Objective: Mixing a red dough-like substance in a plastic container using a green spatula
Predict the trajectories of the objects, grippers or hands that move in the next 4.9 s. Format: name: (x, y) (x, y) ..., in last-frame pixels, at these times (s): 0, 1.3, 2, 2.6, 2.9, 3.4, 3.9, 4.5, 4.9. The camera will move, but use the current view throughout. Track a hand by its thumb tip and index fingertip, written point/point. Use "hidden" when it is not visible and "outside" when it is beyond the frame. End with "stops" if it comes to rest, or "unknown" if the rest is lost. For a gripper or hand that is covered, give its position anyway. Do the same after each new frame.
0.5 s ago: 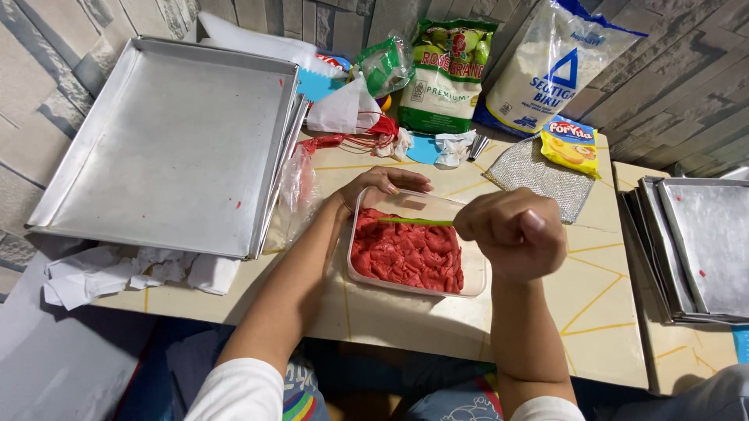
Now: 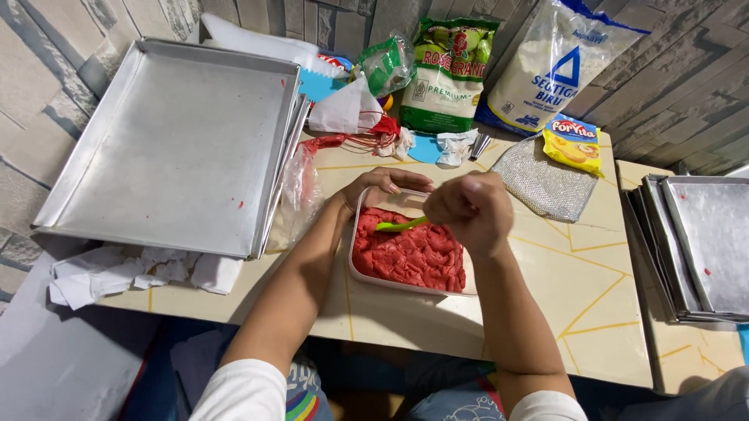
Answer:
green spatula: (405, 225) (396, 221) (397, 232) (394, 246) (404, 237) (435, 268) (480, 259) (456, 251) (483, 258)
right hand: (468, 190)/(478, 217) (465, 208)/(468, 238) (466, 196)/(465, 231) (477, 222)/(472, 259) (499, 182)/(483, 222) (500, 201)/(499, 242) (636, 210)/(605, 254) (448, 172)/(467, 206) (626, 165)/(595, 217)

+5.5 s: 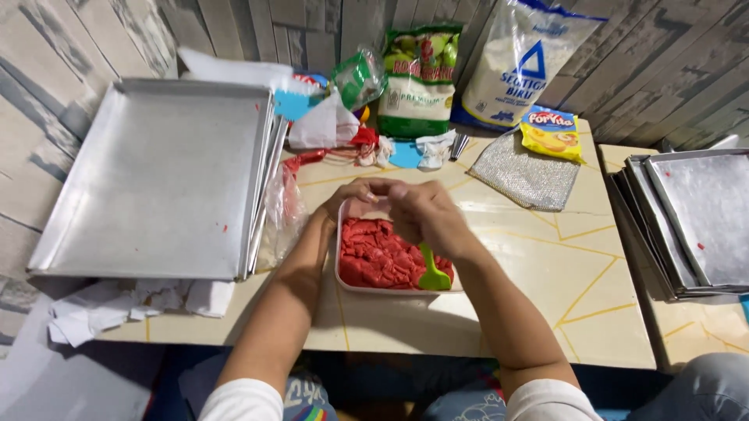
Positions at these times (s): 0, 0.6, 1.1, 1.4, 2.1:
green spatula: (431, 267) (458, 250) (417, 251) (417, 260) (414, 241)
right hand: (394, 189)/(417, 221) (610, 199)/(579, 238) (434, 180)/(443, 216) (440, 210)/(450, 245) (519, 199)/(509, 232)

